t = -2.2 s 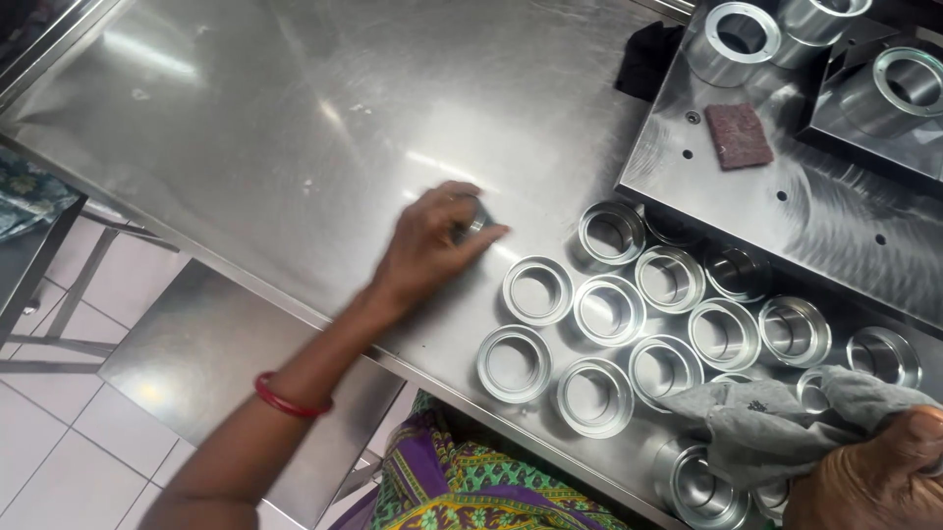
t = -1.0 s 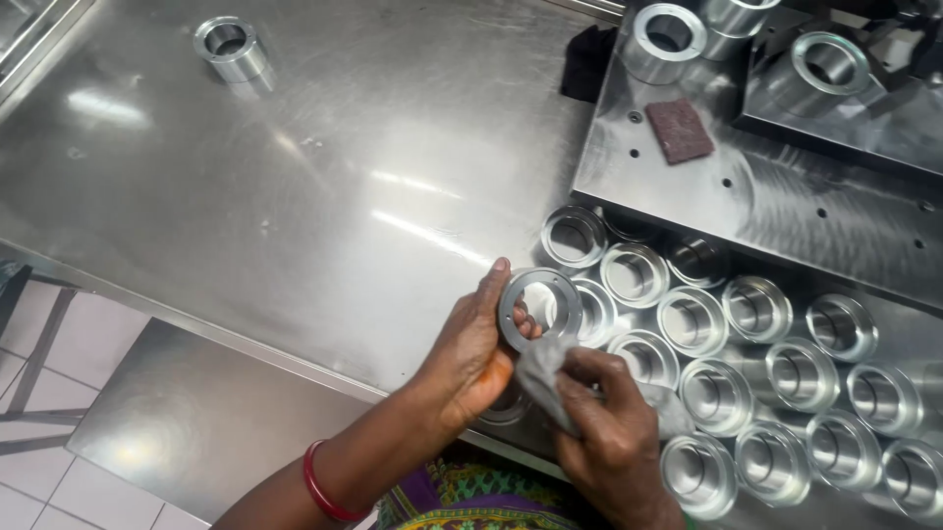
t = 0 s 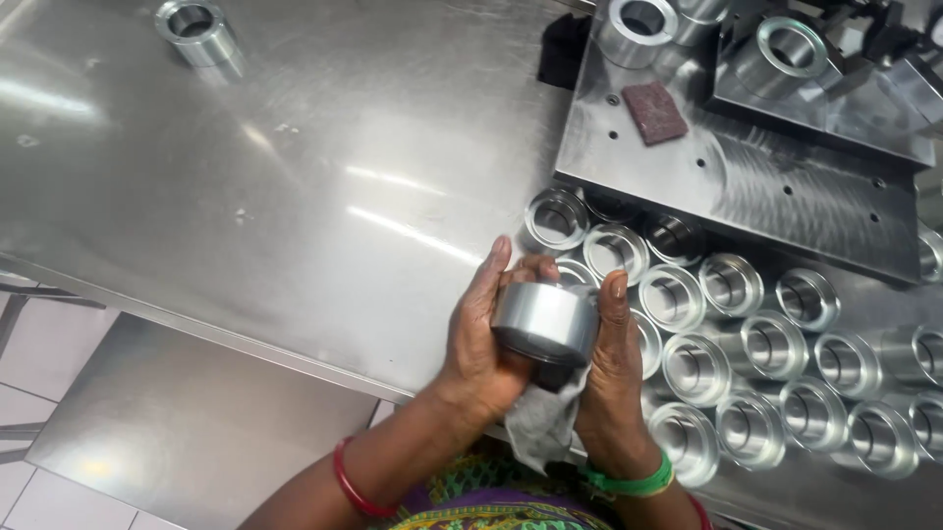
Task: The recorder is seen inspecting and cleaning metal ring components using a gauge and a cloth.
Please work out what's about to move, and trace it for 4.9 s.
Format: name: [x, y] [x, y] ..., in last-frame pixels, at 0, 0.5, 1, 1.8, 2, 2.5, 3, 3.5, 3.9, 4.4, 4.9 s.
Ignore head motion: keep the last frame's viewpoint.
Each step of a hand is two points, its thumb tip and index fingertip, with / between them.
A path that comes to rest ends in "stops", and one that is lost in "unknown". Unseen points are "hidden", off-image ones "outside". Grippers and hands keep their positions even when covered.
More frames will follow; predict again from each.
grey cloth: [545, 420] [654, 338] [736, 380] [540, 311] [552, 378] [541, 389] [735, 344] [730, 360] [595, 307] [555, 297] [545, 393]
steel ring: [545, 321] [450, 260] [240, 71] [240, 71] [240, 71] hidden hidden hidden hidden hidden hidden
steel ring: [472, 360] [472, 360] [504, 381] [528, 347] [540, 331] [509, 247] [450, 240] [235, 52] stops
steel ring: [556, 219] [556, 219] [556, 219] [556, 219] [556, 219] [556, 219] [556, 219] [566, 228] [490, 268] [505, 323] [526, 327]
left hand: [493, 246]/[545, 270] [486, 266]/[473, 240] [513, 455]/[501, 400] [493, 292]/[527, 318] [519, 292]/[530, 322] [494, 245]/[539, 268] [473, 257]/[483, 240] [541, 264]/[558, 230] [478, 224]/[487, 254] [479, 278]/[508, 296] [512, 273]/[549, 287]
right hand: [623, 281]/[560, 309] [707, 302]/[701, 322] [830, 333]/[797, 318] [509, 349]/[534, 321] [571, 304]/[551, 310] [605, 270]/[548, 300] [702, 358]/[713, 350] [757, 331]/[750, 325] [579, 319]/[586, 302] [524, 325]/[533, 301] [579, 290]/[546, 329]

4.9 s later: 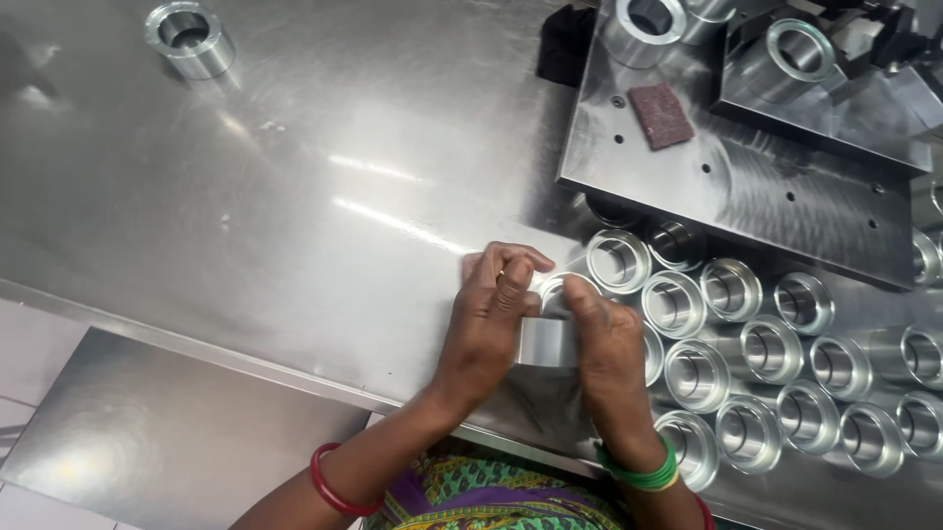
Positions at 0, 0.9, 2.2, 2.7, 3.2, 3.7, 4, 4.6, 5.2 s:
grey cloth: [548, 390] [604, 333] [695, 405] [670, 392] [506, 344] [549, 399] [541, 408] [584, 397] [707, 406]
steel ring: [547, 340] [598, 345] [219, 80] stops
steel ring: [567, 290] [567, 290] [567, 290] [570, 311] [503, 298] [543, 371] [554, 368] [519, 349] [284, 100]
left hand: [518, 267]/[555, 281] [607, 385]/[557, 279] [394, 179]/[391, 116] [537, 330]/[538, 323] [458, 249]/[477, 273] [520, 289]/[539, 321] [551, 293]/[560, 300] [506, 298]/[516, 286] [569, 462]/[569, 401]
right hand: [586, 284]/[550, 323] [645, 330]/[588, 363] [832, 368]/[758, 388] [737, 344]/[708, 342] [513, 378]/[508, 333] [589, 298]/[561, 327] [578, 308]/[541, 320] [660, 356]/[639, 351] [814, 375]/[760, 403]

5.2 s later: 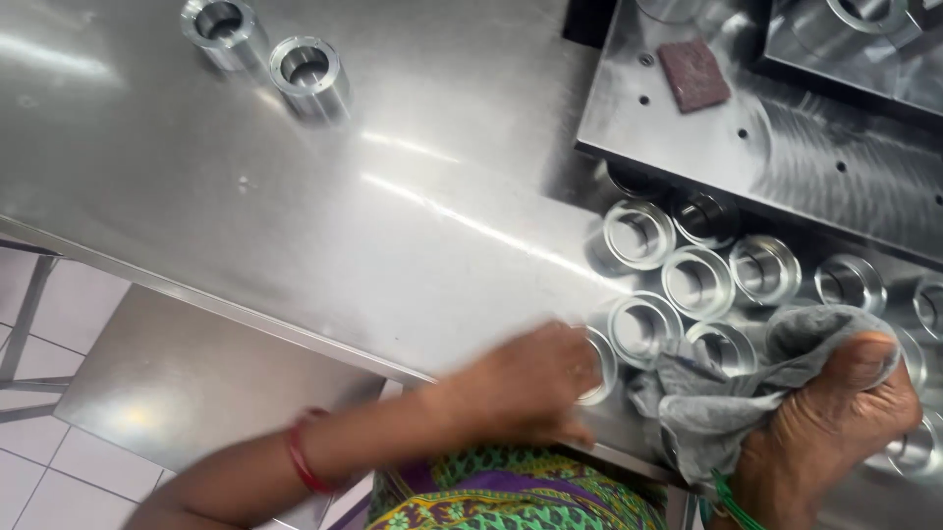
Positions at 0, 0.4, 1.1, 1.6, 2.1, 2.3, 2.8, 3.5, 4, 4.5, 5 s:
grey cloth: [737, 390] [590, 334] [588, 403] [557, 439] [646, 390] [771, 420] [730, 417] [590, 320] [565, 413] [564, 405] [598, 339]
steel ring: [586, 365] [541, 324] [582, 413] [576, 353] [445, 275] [347, 157] [266, 103] stops
steel ring: [644, 328] [644, 328] [644, 328] [644, 328] [644, 328] [644, 328] [666, 333] [586, 363] [549, 343] [564, 300] [572, 337]
left hand: [587, 446]/[588, 384] [538, 278]/[556, 297] [559, 326]/[567, 341] [532, 267]/[589, 297] [477, 291]/[456, 243] [387, 202]/[370, 148] [629, 378]/[618, 360] [557, 297]/[597, 313] [544, 281]/[582, 304] [500, 265]/[552, 262] [565, 299]/[601, 277]
right hand: [860, 356]/[798, 388] [580, 357]/[589, 329] [620, 332]/[581, 346] [668, 324]/[592, 330] [790, 319]/[727, 332] outside/[899, 405] [766, 379]/[776, 364] [552, 351]/[578, 306] [602, 289]/[565, 310] [641, 290]/[586, 293] [572, 315]/[605, 294]

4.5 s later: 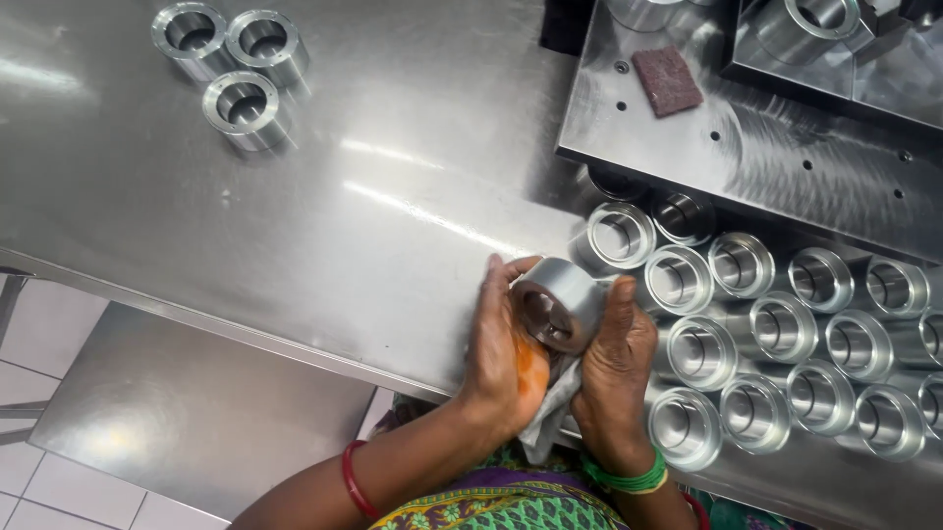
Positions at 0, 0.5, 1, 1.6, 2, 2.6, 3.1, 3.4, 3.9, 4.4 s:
grey cloth: [557, 405] [589, 339] [665, 377] [677, 392] [601, 330] [616, 365] [586, 433] [565, 409] [592, 364] [808, 474]
steel ring: [557, 303] [582, 352] [398, 194] [328, 119] stops
steel ring: [620, 236] [620, 236] [620, 236] [624, 244] [571, 298] [543, 331] [581, 370] [570, 355] [594, 329] [383, 197]
left hand: [491, 267]/[542, 262] [557, 301]/[591, 278] [443, 224]/[427, 167] [616, 296]/[622, 266] [532, 232]/[537, 262] [504, 266]/[516, 292] [572, 300]/[584, 318] [579, 289]/[579, 296] [536, 286]/[573, 292] [412, 238]/[400, 190]
right hand: [631, 290]/[576, 293] [563, 316]/[595, 294] [682, 310]/[704, 296] [772, 327]/[737, 320] [585, 360]/[596, 315] [647, 311]/[626, 302] [606, 302]/[581, 326] [597, 306]/[567, 330] [620, 327]/[599, 339] outside/[894, 440]

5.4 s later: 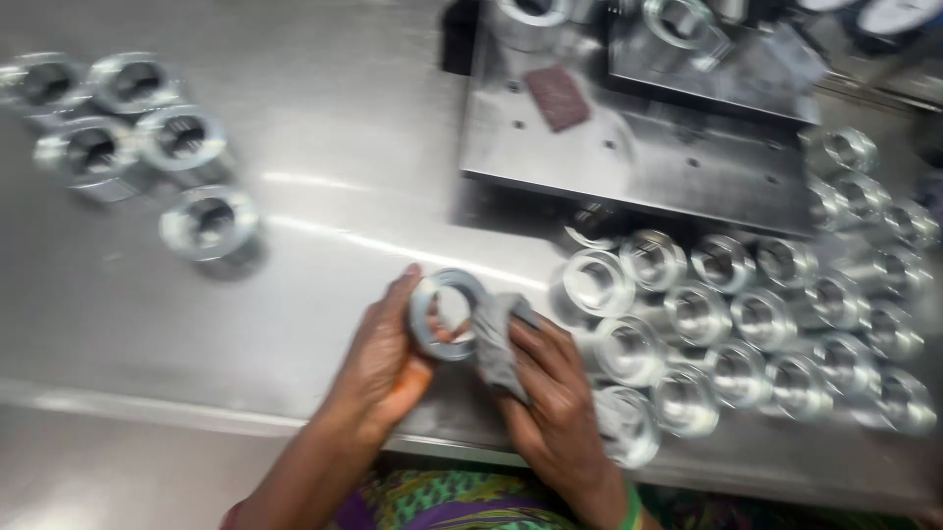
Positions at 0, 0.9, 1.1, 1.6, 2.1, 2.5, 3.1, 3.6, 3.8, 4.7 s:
grey cloth: [501, 342] [502, 462] [507, 458] [511, 412] [564, 400] [575, 389] [743, 500] [789, 481] [796, 465] [731, 467]
steel ring: [448, 314] [498, 405] [510, 418] [491, 363] [317, 220] [219, 99] hidden hidden hidden hidden
steel ring: [653, 261] [653, 261] [653, 261] [653, 261] [653, 261] [653, 261] [653, 261] [653, 261] [653, 261] [571, 302]
steel ring: [785, 264] [785, 264] [785, 264] [785, 264] [785, 264] [785, 264] [785, 264] [805, 290] [779, 292] [700, 304]
steel ring: [695, 314] [695, 314] [695, 314] [695, 314] [695, 314] [695, 314] [695, 314] hidden hidden [626, 379]
steel ring: [762, 319] [762, 319] [762, 319] [762, 319] [762, 319] [762, 319] [762, 319] hidden hidden [691, 365]
steel ring: [832, 302] [832, 302] [832, 302] [832, 302] [832, 302] [832, 302] [832, 302] [832, 302] [829, 333] [760, 347]
steel ring: [843, 365] [843, 365] [843, 365] [843, 365] [843, 365] [843, 365] [843, 365] [883, 386] hidden hidden
steel ring: [887, 327] [887, 327] [887, 327] [887, 327] [887, 327] [887, 327] [887, 327] [887, 327] [887, 327] [812, 340]
steel ring: [899, 400] [899, 400] [899, 400] [899, 400] [899, 400] [899, 400] [899, 400] [899, 400] [919, 432] [834, 412]
left hand: [414, 272]/[432, 293] [458, 310]/[505, 332] [492, 322]/[518, 332] [448, 317]/[494, 312] [375, 244]/[348, 182] [262, 123]/[201, 58] unknown
right hand: [498, 391]/[488, 349] [547, 333]/[517, 377] [568, 348]/[529, 379] [511, 388]/[522, 370] [645, 344]/[615, 384] [641, 339]/[624, 340] [765, 434]/[777, 429] [816, 428]/[848, 401] [842, 398]/[872, 384] [753, 350]/[778, 332]

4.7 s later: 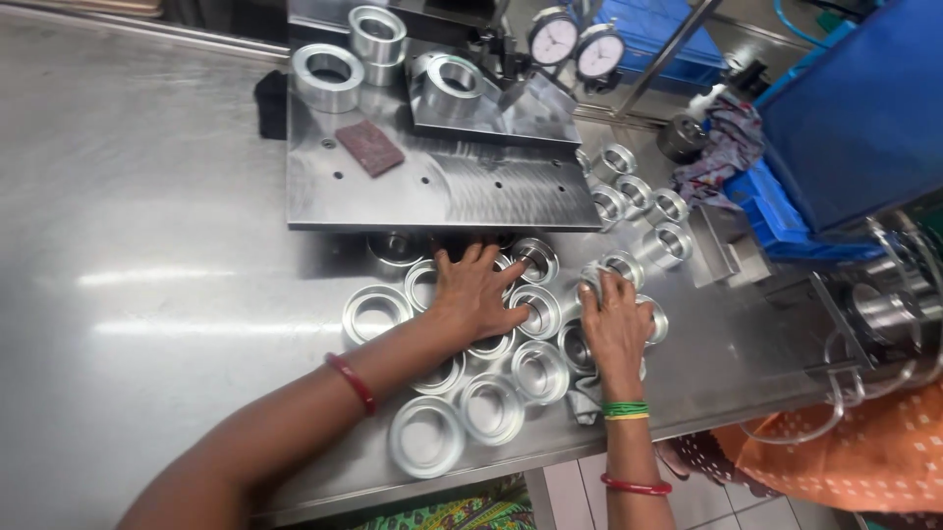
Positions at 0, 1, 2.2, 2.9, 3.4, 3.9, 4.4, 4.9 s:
grey cloth: [589, 390] [353, 388] [230, 355] [323, 298] [333, 359] [267, 349] [430, 313] [400, 334]
steel ring: [376, 315] [376, 315] [255, 312] [311, 334] [315, 335] [229, 319] [22, 258] outside
steel ring: [429, 284] [251, 268] stops
steel ring: [532, 261] [387, 251] stops
steel ring: [438, 371] [438, 371] [438, 371] [438, 371] [438, 371] [438, 371] [438, 371] [307, 336]
steel ring: [489, 339] [306, 333] stops
steel ring: [533, 311] [385, 306] stops
steel ring: [589, 287] [441, 242] stops
steel ring: [620, 271] [484, 275] stops
steel ring: [645, 321] [459, 352] [459, 352] [459, 352] [459, 352] [459, 352] hidden hidden
left hand: [524, 313]/[521, 263] [325, 412]/[314, 352] [157, 296]/[189, 303] [245, 272]/[273, 292] [245, 256]/[297, 270] [142, 296]/[235, 275] [97, 283]/[58, 233] [272, 379]/[260, 360]
right hand: [582, 290]/[598, 272] [355, 406]/[344, 386] [273, 376]/[238, 347] [314, 289]/[325, 272] [330, 262]/[327, 301] [256, 348]/[273, 322] [437, 269]/[453, 267] [401, 285]/[410, 272]

